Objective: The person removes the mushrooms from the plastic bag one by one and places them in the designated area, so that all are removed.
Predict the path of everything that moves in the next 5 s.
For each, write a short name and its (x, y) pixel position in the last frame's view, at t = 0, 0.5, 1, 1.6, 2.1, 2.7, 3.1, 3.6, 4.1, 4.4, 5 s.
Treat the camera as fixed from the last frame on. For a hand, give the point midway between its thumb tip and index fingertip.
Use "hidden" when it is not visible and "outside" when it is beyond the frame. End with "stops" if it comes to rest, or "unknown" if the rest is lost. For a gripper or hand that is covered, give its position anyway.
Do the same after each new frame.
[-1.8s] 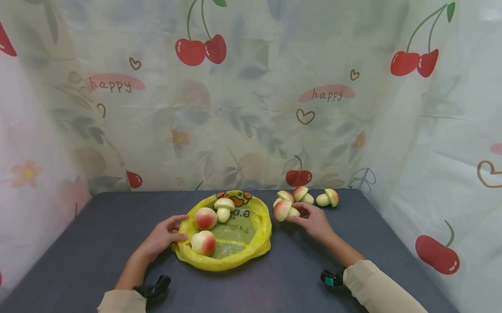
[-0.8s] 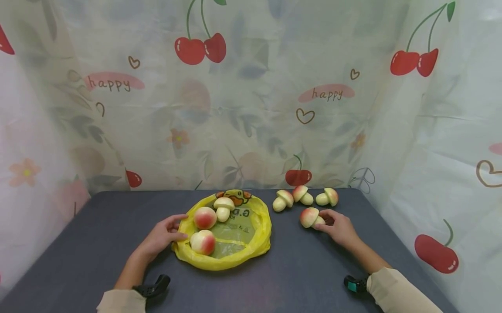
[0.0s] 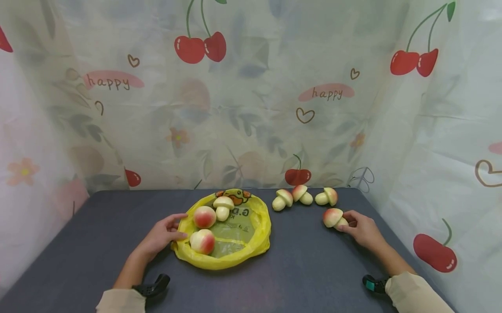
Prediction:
red-capped toy mushroom: (335, 219) (348, 216) (350, 207) (348, 200) stops
right hand: (335, 220) (350, 219) (351, 209) (349, 202) (349, 200) (349, 202) (350, 202) (351, 206) (336, 207) (322, 207) (287, 202)

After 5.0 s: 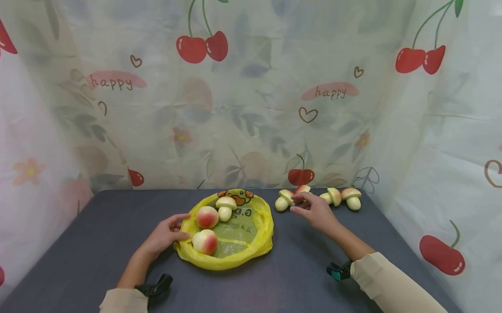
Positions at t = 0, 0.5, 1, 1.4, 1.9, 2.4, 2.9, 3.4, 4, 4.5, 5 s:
red-capped toy mushroom: (226, 208) (226, 208) (226, 208) (226, 208) (225, 207) (225, 208) (225, 211) (228, 212) (239, 210) (255, 209) (277, 208)
right hand: (290, 202) (267, 194) (247, 189) (236, 193) (230, 196) (226, 200) (225, 201) (227, 202) (238, 201) (255, 200) (275, 200)

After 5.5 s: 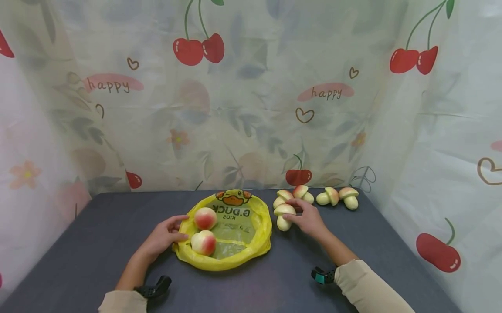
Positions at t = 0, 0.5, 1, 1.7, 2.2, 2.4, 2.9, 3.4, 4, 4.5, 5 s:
right hand: (283, 207) (286, 208) (285, 208) (289, 208) (292, 205) (286, 204) (264, 202) (239, 198) (214, 204) (205, 211) (200, 226)

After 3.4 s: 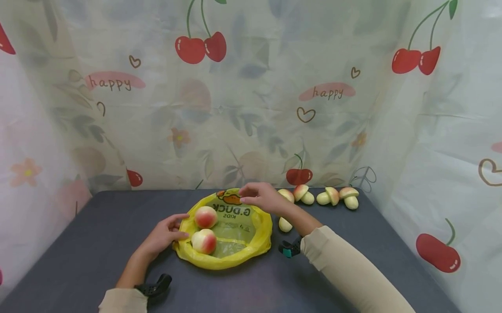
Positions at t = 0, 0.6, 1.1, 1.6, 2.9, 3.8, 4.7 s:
red-capped toy mushroom: (204, 241) (204, 241) (204, 241) (204, 241) (212, 232) (240, 217) (286, 207)
right hand: (240, 197) (215, 203) (205, 210) (200, 224) (210, 225) (236, 212) (284, 201)

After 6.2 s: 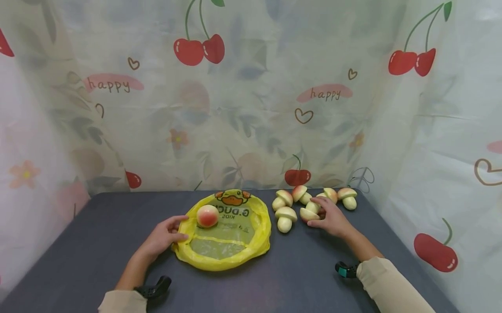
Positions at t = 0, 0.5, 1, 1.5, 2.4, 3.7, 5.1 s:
right hand: (307, 209) (316, 211) (313, 214) (312, 213) (315, 200) (261, 173) (212, 202)

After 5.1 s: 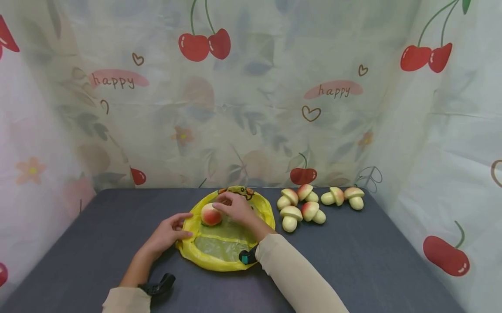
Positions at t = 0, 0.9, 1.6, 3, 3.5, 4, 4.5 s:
red-capped toy mushroom: (211, 214) (211, 215) (211, 229) (217, 240) (234, 224) (258, 208) (285, 205)
right hand: (216, 200) (214, 212) (208, 212) (214, 224) (232, 210) (261, 197) (290, 196)

